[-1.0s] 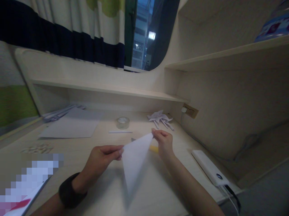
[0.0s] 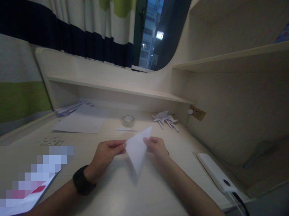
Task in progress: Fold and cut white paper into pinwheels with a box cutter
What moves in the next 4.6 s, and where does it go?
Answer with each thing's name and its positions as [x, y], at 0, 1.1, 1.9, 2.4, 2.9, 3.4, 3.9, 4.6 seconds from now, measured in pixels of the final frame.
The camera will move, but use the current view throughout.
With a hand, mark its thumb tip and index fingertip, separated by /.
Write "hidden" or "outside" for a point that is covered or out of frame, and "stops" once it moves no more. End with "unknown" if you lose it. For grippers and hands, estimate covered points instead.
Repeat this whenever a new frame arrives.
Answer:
white folded paper: [138, 148] [138, 144] [123, 169] [119, 168] [116, 166] [112, 153] [125, 166] [128, 168]
left hand: [128, 145]/[128, 141] [128, 145]/[127, 141] [127, 148]/[126, 142] [123, 145]/[120, 141] [120, 144]/[116, 138] [111, 135]/[107, 132] [121, 141]/[117, 141] [128, 171]/[132, 157]
right hand: [144, 140]/[143, 144] [143, 140]/[142, 145] [130, 161]/[135, 165] [132, 163]/[138, 167] [134, 169]/[138, 173] [146, 164]/[148, 166] [135, 158]/[137, 160] [134, 177]/[130, 161]

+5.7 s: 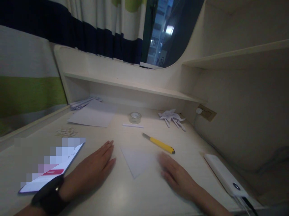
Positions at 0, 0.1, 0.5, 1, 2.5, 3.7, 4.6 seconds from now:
yellow box cutter: [159, 143] [159, 143] [156, 141] [169, 169] [162, 161] [162, 160] [162, 159]
left hand: [115, 162]/[118, 148] [124, 162]/[126, 149] [142, 171]/[147, 154] [138, 187]/[141, 152] [139, 172]/[143, 155] [142, 167]/[147, 157] [138, 171]/[146, 158]
right hand: [164, 172]/[158, 156] [165, 160]/[160, 150] [156, 144]/[155, 141] [176, 180]/[168, 173] [166, 169]/[161, 167] [168, 167]/[162, 167] [169, 167]/[162, 166]

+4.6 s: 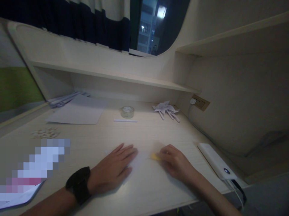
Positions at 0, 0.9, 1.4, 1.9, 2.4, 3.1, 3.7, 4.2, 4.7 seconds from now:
white folded paper: [137, 160] [137, 160] [137, 160] [137, 160] [137, 160] [137, 160] [127, 166] [130, 159] [135, 163]
yellow box cutter: [156, 157] [155, 158] [154, 158] [153, 158] [153, 158] [166, 149] [167, 142] [156, 155] [151, 162]
left hand: [132, 169]/[140, 154] [131, 171]/[139, 154] [131, 171]/[140, 155] [131, 171]/[140, 155] [131, 171]/[140, 154] [131, 172]/[139, 154] [125, 187]/[129, 159] [126, 156]/[122, 158] [134, 153]/[133, 140]
right hand: [164, 161]/[157, 160] [162, 161]/[155, 160] [162, 160]/[155, 160] [161, 162]/[155, 162] [161, 161]/[156, 161] [172, 152]/[166, 149] [172, 148]/[165, 141] [155, 160]/[152, 153] [155, 167]/[149, 159]

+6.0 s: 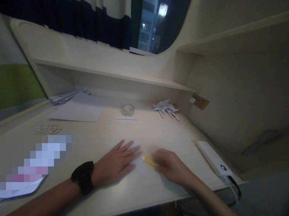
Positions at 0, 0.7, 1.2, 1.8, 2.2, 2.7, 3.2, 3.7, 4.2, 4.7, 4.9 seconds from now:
white folded paper: [138, 163] [138, 163] [138, 163] [138, 163] [138, 163] [138, 163] [138, 163] [138, 163] [133, 153] [132, 151] [132, 151]
yellow box cutter: [151, 161] [152, 162] [151, 162] [152, 162] [152, 163] [152, 162] [151, 162] [154, 167] [166, 159] [155, 139] [156, 138]
left hand: [134, 166]/[143, 153] [134, 166]/[142, 151] [131, 157]/[140, 150] [132, 163]/[139, 148] [131, 160]/[139, 149] [132, 160]/[139, 148] [131, 160]/[139, 149] [132, 161]/[139, 149] [132, 155]/[131, 141] [126, 152]/[132, 143] [126, 152]/[132, 143]
right hand: [158, 165]/[154, 165] [162, 168]/[158, 164] [159, 164]/[154, 164] [160, 165]/[153, 164] [159, 166]/[154, 166] [159, 167]/[154, 165] [158, 166]/[154, 167] [162, 168]/[155, 167] [174, 161]/[166, 159] [156, 148]/[158, 142] [156, 142]/[157, 144]

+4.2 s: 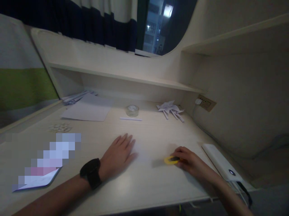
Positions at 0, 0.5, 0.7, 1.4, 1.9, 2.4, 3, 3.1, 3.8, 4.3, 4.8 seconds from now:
white folded paper: [138, 153] [136, 151] [137, 151] [134, 150] [135, 151] [135, 151] [136, 153] [137, 153] [144, 149] [134, 162] [134, 150]
yellow box cutter: [171, 160] [160, 139] [161, 139] [163, 142] [161, 143] [162, 142] [164, 140] [161, 138] [155, 133] [152, 133] [156, 134]
left hand: [137, 155]/[135, 141] [131, 151]/[136, 144] [131, 152]/[137, 143] [130, 158]/[132, 139] [129, 158]/[134, 139] [130, 158]/[133, 139] [130, 157]/[137, 139] [131, 156]/[139, 140] [126, 145]/[128, 146] [124, 145]/[120, 149] [125, 136]/[126, 133]
right hand: [178, 163]/[171, 160] [161, 149]/[162, 143] [161, 143]/[162, 145] [164, 145]/[165, 148] [162, 145]/[163, 149] [161, 144]/[165, 150] [159, 144]/[163, 145] [154, 144]/[159, 142] [146, 138]/[153, 136] stops

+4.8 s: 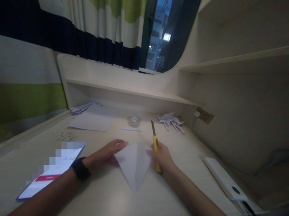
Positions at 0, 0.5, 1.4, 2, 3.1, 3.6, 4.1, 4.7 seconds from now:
white folded paper: [135, 162] [134, 167] [129, 175] [128, 179] stops
yellow box cutter: [156, 146] [153, 153] [148, 172] [164, 180] [162, 182] [160, 180] stops
left hand: [127, 146]/[128, 143] [124, 157]/[126, 151] [125, 165]/[134, 148] [129, 163]/[130, 165] [143, 197]/[149, 173] [140, 199]/[150, 176] [140, 200]/[150, 176] [137, 201]/[143, 170]
right hand: [147, 150]/[152, 148] [148, 162]/[152, 158] [152, 172]/[144, 169] [171, 186]/[164, 174] [169, 189]/[166, 186] [168, 188]/[163, 185] [168, 186]/[163, 183] [167, 186]/[162, 182]

